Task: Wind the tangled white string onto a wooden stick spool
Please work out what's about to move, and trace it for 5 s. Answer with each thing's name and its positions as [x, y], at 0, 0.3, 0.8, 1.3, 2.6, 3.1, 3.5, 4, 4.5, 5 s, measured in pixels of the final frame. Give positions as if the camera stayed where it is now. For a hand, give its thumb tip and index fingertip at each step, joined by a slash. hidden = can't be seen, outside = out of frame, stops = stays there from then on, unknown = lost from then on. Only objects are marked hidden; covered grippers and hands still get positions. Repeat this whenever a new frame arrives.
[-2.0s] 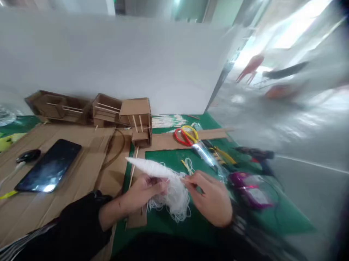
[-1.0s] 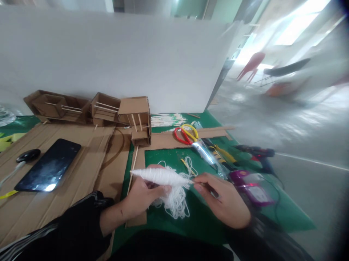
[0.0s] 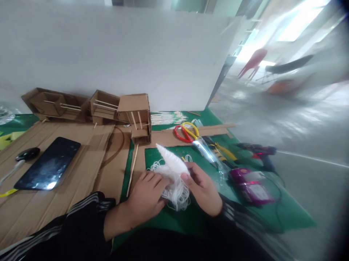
wooden stick spool wound with white string: [173, 162] [174, 165] [169, 163] [173, 161] [165, 161] [169, 158] [170, 157] [174, 156] [173, 157] [180, 152]
tangled white string bundle: [173, 190] [174, 194] [180, 211] [174, 206] hidden [170, 205] [169, 205] [172, 199] [171, 204] [170, 193]
left hand: [165, 197]/[171, 184] [163, 195]/[169, 192] [174, 210]/[173, 203] [173, 200]/[166, 194] unknown
right hand: [183, 173]/[180, 170] [181, 178]/[177, 171] [176, 175]/[174, 172] [180, 172]/[178, 170] [171, 172]/[170, 172] [176, 170]/[175, 172] [179, 169]/[177, 171] [180, 165]/[178, 167] [178, 167]/[178, 167] [182, 166]/[184, 160]

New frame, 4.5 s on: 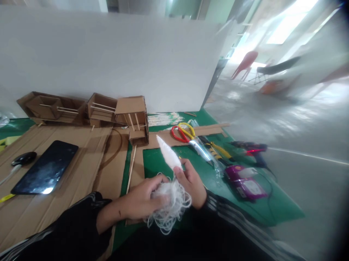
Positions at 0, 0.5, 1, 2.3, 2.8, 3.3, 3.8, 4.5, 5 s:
wooden stick spool wound with white string: [170, 157] [176, 152] [171, 157] [161, 155] [163, 157] [167, 153] [165, 153] [165, 153] [164, 156]
tangled white string bundle: [169, 202] [168, 191] [170, 194] [166, 195] [164, 193] [166, 188] [167, 189] stops
left hand: [172, 196]/[169, 192] [164, 180]/[161, 191] [165, 183]/[160, 187] [166, 179]/[167, 183] [165, 182]/[161, 182] [157, 180]/[160, 176] [167, 186]/[165, 176] [164, 185]/[163, 183] [164, 183]/[166, 183]
right hand: [175, 166]/[175, 166] [179, 165]/[181, 159] [174, 170]/[179, 160] [167, 166]/[169, 163] [168, 166]/[170, 163] [172, 163]/[172, 162] [172, 161]/[171, 164] [172, 160]/[172, 166] [168, 162]/[170, 166]

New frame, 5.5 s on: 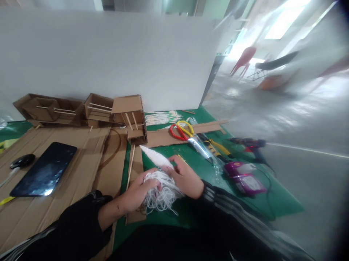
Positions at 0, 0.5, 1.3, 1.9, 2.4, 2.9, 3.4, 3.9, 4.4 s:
wooden stick spool wound with white string: [158, 159] [160, 156] [163, 152] [162, 154] [161, 153] [163, 153] [163, 152] [164, 152] [167, 151]
tangled white string bundle: [162, 191] [164, 188] [168, 189] stops
left hand: [160, 180]/[160, 184] [154, 175]/[156, 167] [163, 185]/[160, 186] [158, 181]/[154, 184] [163, 182]/[165, 176] [160, 179]/[162, 180] [150, 173]/[150, 177] unknown
right hand: [163, 166]/[166, 165] [165, 165]/[169, 164] [169, 158]/[171, 164] [167, 158]/[169, 165] [167, 159]/[168, 163] [168, 159]/[169, 163] [169, 158]/[171, 163] [170, 157]/[172, 163] [173, 156]/[173, 163]

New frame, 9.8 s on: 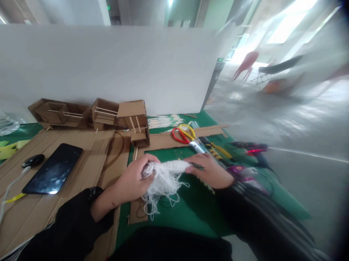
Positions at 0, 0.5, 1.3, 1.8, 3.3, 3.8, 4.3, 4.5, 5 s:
wooden stick spool wound with white string: [173, 167] [171, 183] [168, 176] [166, 177] [156, 163] [155, 171] [147, 156] [142, 159] [142, 159]
tangled white string bundle: [162, 184] [164, 196] [169, 188] [171, 192] [170, 186] stops
left hand: [153, 172]/[158, 164] [159, 174]/[152, 173] [158, 185]/[166, 172] [158, 186]/[167, 176] [150, 168]/[154, 164] [148, 166]/[155, 162] [147, 169]/[147, 168] [161, 180]/[161, 161] unknown
right hand: [185, 169]/[182, 163] [185, 180]/[176, 180] [179, 177]/[172, 176] [171, 180]/[166, 178] [209, 160]/[198, 142] [182, 162]/[177, 164] [173, 168]/[170, 180] [168, 170]/[166, 181] [171, 167]/[170, 165]

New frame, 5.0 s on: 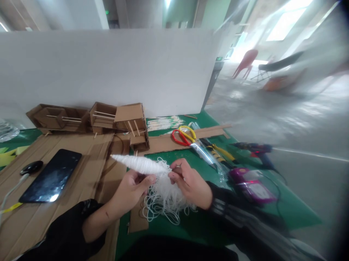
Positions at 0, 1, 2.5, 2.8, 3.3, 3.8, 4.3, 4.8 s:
wooden stick spool wound with white string: [141, 165] [130, 171] [130, 171] [130, 172] [132, 170] [135, 166] [136, 163] [136, 167]
right hand: [170, 172]/[170, 170] [168, 176]/[166, 185] [168, 179]/[168, 187] [168, 180]/[167, 184] [170, 178]/[170, 182] [172, 177]/[171, 184] [171, 177]/[172, 184] [173, 178]/[170, 172]

